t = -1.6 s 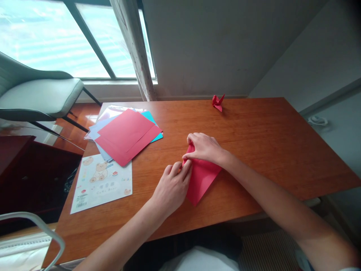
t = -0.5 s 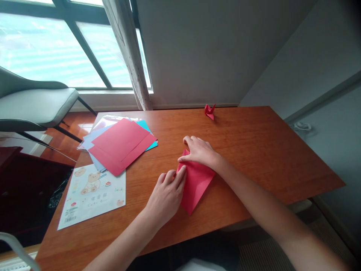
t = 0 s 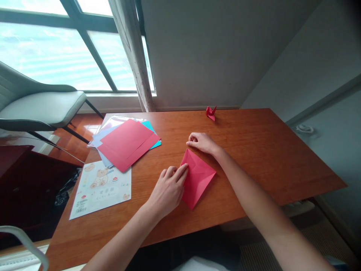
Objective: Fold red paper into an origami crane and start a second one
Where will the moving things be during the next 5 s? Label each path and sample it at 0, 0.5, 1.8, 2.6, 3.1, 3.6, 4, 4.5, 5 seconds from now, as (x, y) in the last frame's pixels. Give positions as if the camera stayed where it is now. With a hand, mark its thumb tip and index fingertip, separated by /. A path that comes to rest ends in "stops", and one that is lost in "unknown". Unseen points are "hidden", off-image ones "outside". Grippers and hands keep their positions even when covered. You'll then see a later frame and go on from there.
creased red origami paper: (193, 176) (186, 179) stops
left hand: (182, 184)/(189, 170) (166, 165)/(169, 160) (181, 169)/(182, 165) (182, 167)/(181, 159) (181, 168)/(180, 163) (180, 170)/(180, 164) (180, 169)/(181, 164) (182, 168)/(181, 159) (180, 169)/(180, 165)
right hand: (187, 144)/(190, 144) (195, 160)/(191, 154) (199, 171)/(194, 169) (199, 176)/(190, 166) (195, 181)/(187, 176) (191, 183)/(184, 178) stops

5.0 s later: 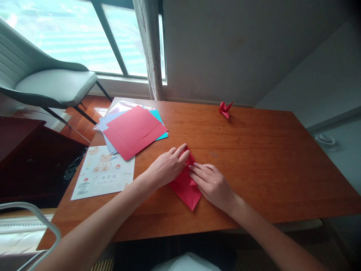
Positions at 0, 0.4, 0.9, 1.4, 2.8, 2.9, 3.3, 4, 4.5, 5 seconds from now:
left hand: (184, 164)/(185, 161) (184, 165)/(186, 161) (184, 166)/(188, 160) (183, 166)/(186, 163) (182, 166)/(185, 165) (183, 166)/(185, 166) (184, 165)/(185, 165) (181, 172)/(188, 165) (182, 175)/(189, 168) (182, 176)/(188, 168)
right hand: (195, 181)/(187, 176) (196, 180)/(187, 176) (196, 181)/(187, 175) (197, 156)/(191, 155) (194, 157)/(187, 150) (193, 156)/(187, 149) stops

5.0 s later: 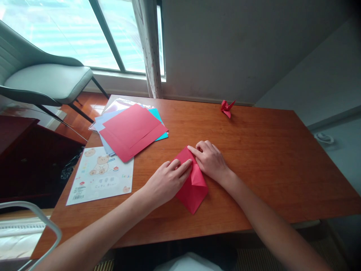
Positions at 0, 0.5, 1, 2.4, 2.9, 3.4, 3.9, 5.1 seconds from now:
left hand: (183, 177)/(189, 170) (183, 178)/(192, 170) (182, 178)/(193, 170) (173, 167)/(171, 157) (161, 163)/(164, 156) (176, 165)/(175, 160) (186, 171)/(189, 166) (179, 185)/(190, 168)
right hand: (194, 155)/(188, 148) (187, 147)/(187, 138) (194, 161)/(189, 145) (192, 183)/(179, 176) (194, 168)/(189, 160) (190, 172)/(189, 159) (189, 171)/(188, 158) (194, 159)/(190, 149)

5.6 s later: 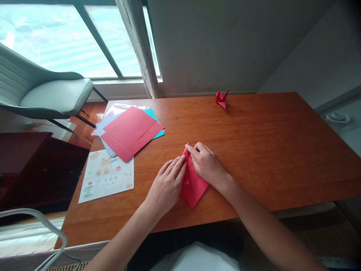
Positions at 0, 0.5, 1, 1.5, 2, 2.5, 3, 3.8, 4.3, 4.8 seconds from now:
right hand: (193, 155)/(186, 145) (192, 157)/(185, 148) (190, 157)/(185, 147) (190, 157)/(185, 147) (189, 153)/(185, 143) (189, 158)/(184, 148) (188, 157)/(182, 154) (183, 148)/(187, 145) (186, 137)/(193, 134) (181, 148)/(188, 131)

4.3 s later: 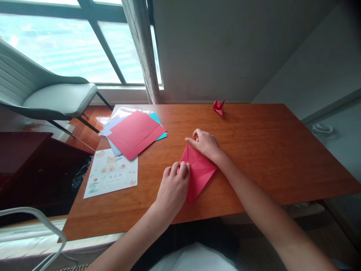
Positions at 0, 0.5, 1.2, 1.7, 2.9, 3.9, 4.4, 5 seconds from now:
creased red origami paper: (194, 171) (194, 172) (188, 175) (189, 168) (188, 169) (183, 168) (191, 168) (186, 162)
left hand: (184, 178)/(189, 165) (184, 179)/(189, 167) (170, 164)/(171, 161) (170, 163)/(169, 154) (171, 168)/(170, 157) (165, 164)/(170, 160) (173, 173)/(175, 163) (181, 167)/(178, 155)
right hand: (186, 140)/(193, 137) (181, 150)/(189, 135) (207, 167)/(206, 163) (208, 166)/(206, 162) (208, 167)/(207, 159) (195, 166)/(195, 162) (202, 166)/(203, 165) (195, 164)/(195, 156)

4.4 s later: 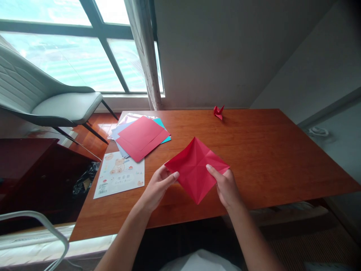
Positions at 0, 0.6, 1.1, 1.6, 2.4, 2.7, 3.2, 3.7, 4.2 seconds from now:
creased red origami paper: (196, 167) (192, 162) (192, 159) (193, 158) (194, 161) (194, 163) (195, 166) (200, 167) (200, 167)
left hand: (180, 172)/(181, 163) (187, 166)/(184, 155) (188, 169)/(183, 153) (189, 166)/(184, 151) (184, 163)/(182, 159) (182, 164)/(179, 155) (180, 164)/(178, 156) (176, 165)/(176, 160) (177, 164)/(176, 161)
right hand: (207, 165)/(207, 165) (199, 164)/(200, 157) (201, 163)/(200, 153) (196, 166)/(202, 150) (205, 163)/(206, 163) (209, 161)/(208, 160) (213, 159)/(210, 158) (220, 159)/(216, 153) (221, 188)/(210, 161)

